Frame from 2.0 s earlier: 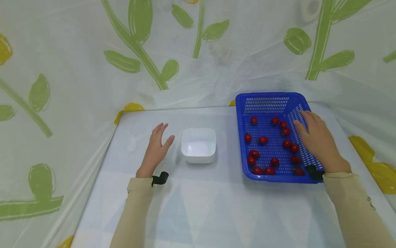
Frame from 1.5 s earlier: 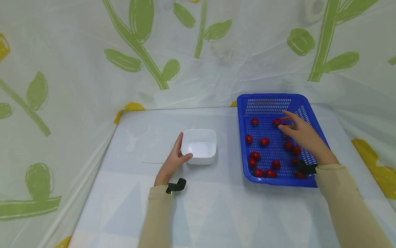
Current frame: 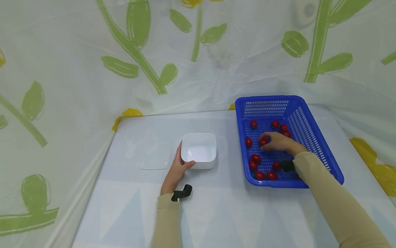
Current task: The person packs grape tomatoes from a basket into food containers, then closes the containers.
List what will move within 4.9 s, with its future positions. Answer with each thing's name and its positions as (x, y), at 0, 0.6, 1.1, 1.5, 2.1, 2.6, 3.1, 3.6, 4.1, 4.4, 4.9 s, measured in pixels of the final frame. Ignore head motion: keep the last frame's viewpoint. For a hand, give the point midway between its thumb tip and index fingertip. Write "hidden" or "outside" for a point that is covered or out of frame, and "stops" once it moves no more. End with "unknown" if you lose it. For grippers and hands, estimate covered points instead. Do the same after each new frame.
red grape tomato: (264, 142) (261, 134) (254, 128) (243, 131) (233, 135) (204, 151) (200, 154) (202, 155) (196, 161) stops
right hand: (260, 145) (257, 135) (251, 129) (240, 131) (228, 134) (200, 151) (197, 156) (198, 157) (197, 157) (198, 153) (200, 152)

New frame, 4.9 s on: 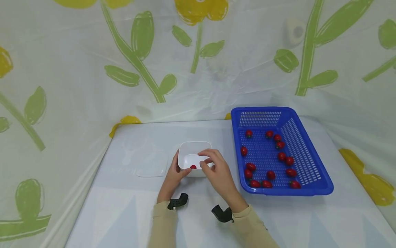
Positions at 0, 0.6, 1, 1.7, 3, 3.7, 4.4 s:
red grape tomato: (249, 134) (249, 134) (249, 134) (249, 134) (252, 137) (255, 125) (252, 122)
right hand: (198, 158) (228, 148) (243, 135) (251, 129) (249, 140) (252, 124) (250, 120)

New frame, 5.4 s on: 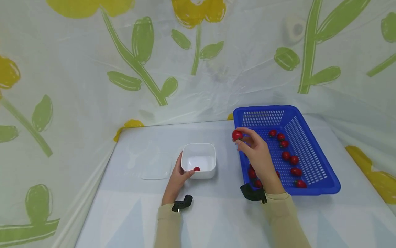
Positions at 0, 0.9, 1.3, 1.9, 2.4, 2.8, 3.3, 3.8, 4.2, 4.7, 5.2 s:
red grape tomato: (237, 136) (211, 152) (209, 156) stops
right hand: (236, 134) (209, 152) (206, 157) (204, 159) (203, 160) (204, 159) (202, 156) (207, 149) (217, 142) (234, 130) (250, 127)

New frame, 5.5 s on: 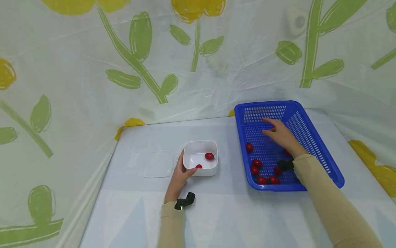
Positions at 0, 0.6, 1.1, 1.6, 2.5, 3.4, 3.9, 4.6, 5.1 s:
red grape tomato: (274, 129) (274, 129) (274, 129) (272, 133) (269, 127) (268, 127) (259, 132) (242, 140) (229, 142)
right hand: (263, 125) (273, 126) (273, 129) (269, 135) (265, 128) (265, 128) (256, 133) (239, 140) (226, 142)

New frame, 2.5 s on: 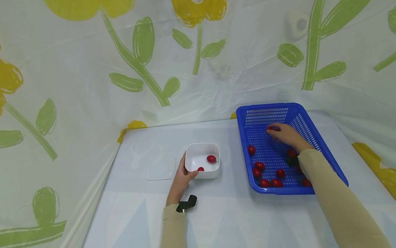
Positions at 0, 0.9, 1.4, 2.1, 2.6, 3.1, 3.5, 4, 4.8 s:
red grape tomato: (271, 129) (270, 129) (260, 134) (244, 142) (231, 144) (217, 155) (215, 160) (213, 162) (198, 163)
right hand: (267, 130) (266, 130) (257, 135) (241, 142) (228, 144) (214, 156) (212, 161) stops

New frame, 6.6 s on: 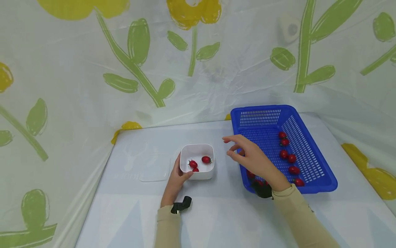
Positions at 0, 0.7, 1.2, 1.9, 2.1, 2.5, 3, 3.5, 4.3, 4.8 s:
red grape tomato: (245, 151) (245, 151) (245, 151) (245, 151) (245, 151) (245, 149) (245, 146) (248, 142) (246, 140) (238, 146)
right hand: (224, 147) (243, 139) (247, 144) (244, 150) (244, 150) (244, 151) (243, 148) (245, 144) (242, 141) (235, 146)

